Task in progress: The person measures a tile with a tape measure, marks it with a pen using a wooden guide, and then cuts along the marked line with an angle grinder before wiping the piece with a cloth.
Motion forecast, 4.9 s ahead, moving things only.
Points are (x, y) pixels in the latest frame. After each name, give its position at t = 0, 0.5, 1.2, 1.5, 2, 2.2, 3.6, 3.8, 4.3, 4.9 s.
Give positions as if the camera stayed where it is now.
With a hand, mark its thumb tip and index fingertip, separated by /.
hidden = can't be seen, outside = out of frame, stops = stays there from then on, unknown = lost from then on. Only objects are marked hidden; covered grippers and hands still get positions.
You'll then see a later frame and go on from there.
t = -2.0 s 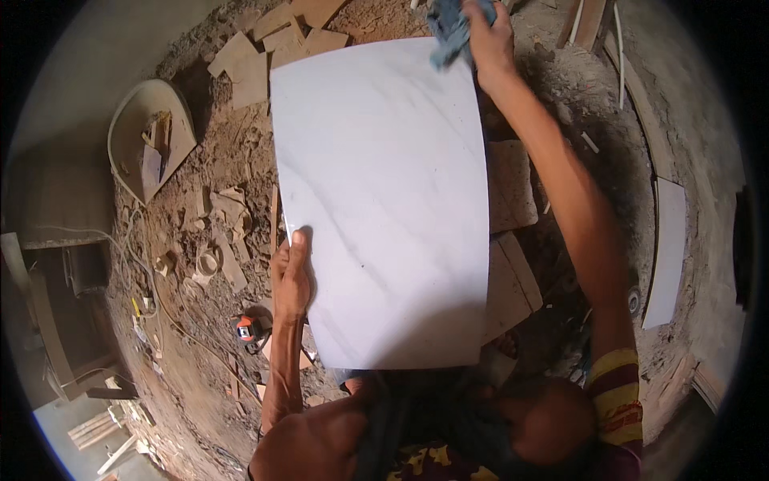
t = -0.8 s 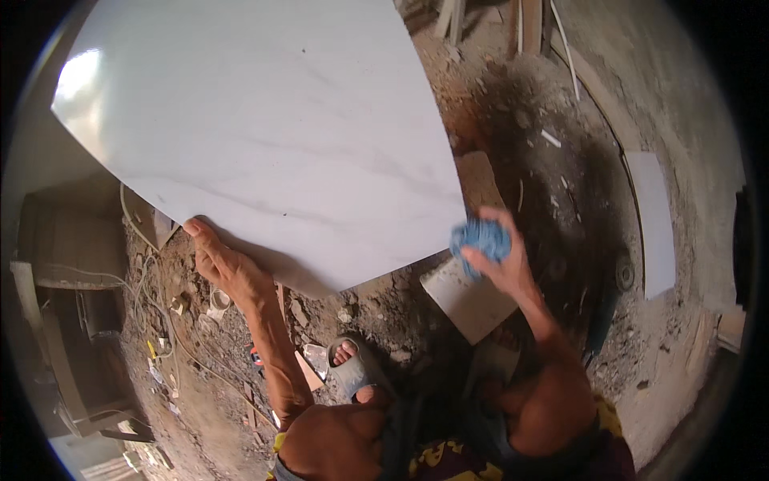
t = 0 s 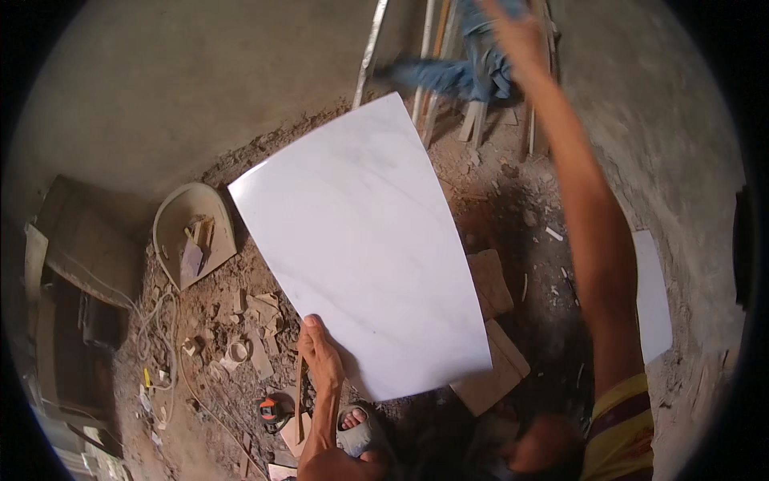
large white marble-patterned tile: (367, 247) (360, 272) (349, 263) (334, 259) (366, 261) (372, 272) hidden hidden hidden hidden
blue cloth: (469, 66) (437, 162) (390, 248) (448, 348) hidden hidden hidden hidden hidden hidden
left hand: (304, 321)/(321, 335) (310, 330)/(328, 347) (311, 302)/(329, 321) (281, 284)/(302, 297) (291, 274)/(305, 289) (287, 282)/(314, 297) unknown
right hand: (477, 5)/(485, 3) (438, 181)/(420, 182) (388, 287)/(373, 261) (449, 407)/(426, 396) (438, 296)/(432, 300) (456, 299)/(447, 304) unknown

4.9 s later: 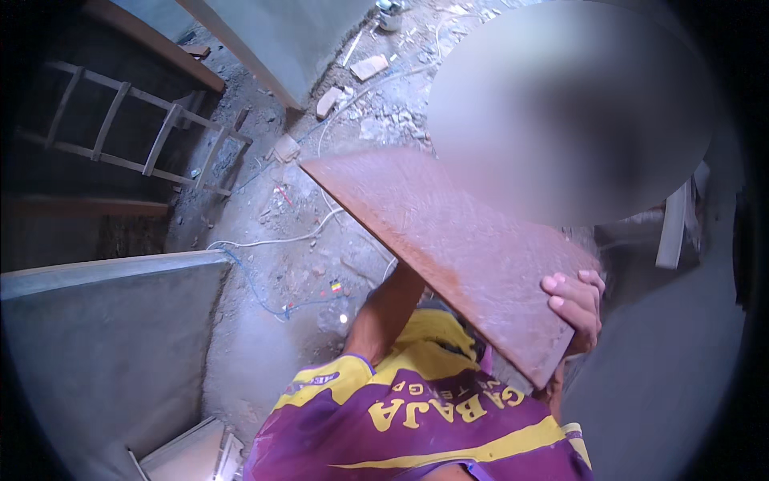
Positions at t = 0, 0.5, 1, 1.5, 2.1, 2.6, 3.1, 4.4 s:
large white marble-patterned tile: (463, 247) (509, 37) outside outside outside outside outside outside
left hand: (429, 165)/(440, 153) (430, 142)/(427, 147) outside outside outside outside outside outside
right hand: (557, 314)/(560, 302) (536, 47)/(538, 28) outside outside outside outside outside outside

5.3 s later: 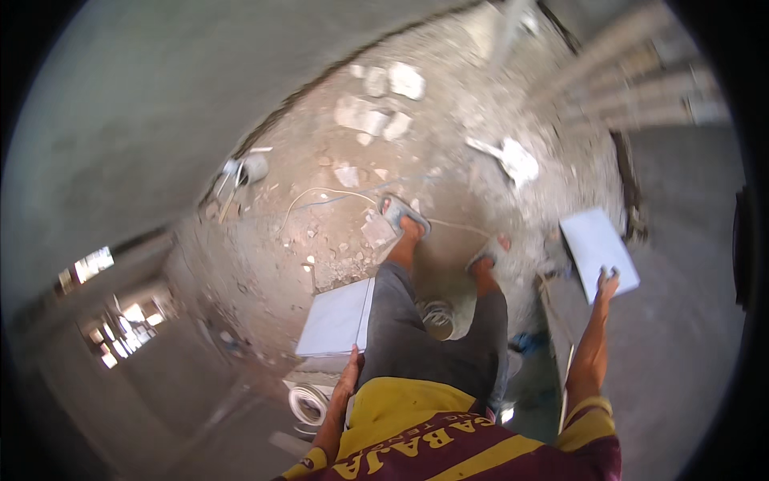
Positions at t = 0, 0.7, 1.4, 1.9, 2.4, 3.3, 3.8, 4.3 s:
left hand: (367, 342)/(384, 346) (311, 336)/(323, 340) (250, 322)/(257, 320) (207, 335)/(210, 329) (139, 331)/(137, 325) (151, 311)/(153, 310) (155, 304)/(158, 305) (165, 292)/(167, 297)
right hand: (617, 264)/(628, 267) (313, 206)/(316, 198) (176, 263)/(176, 262) (200, 252)/(203, 247) (172, 251)/(172, 247) (168, 271)/(170, 268) (151, 284)/(152, 281) (160, 280)/(161, 277)

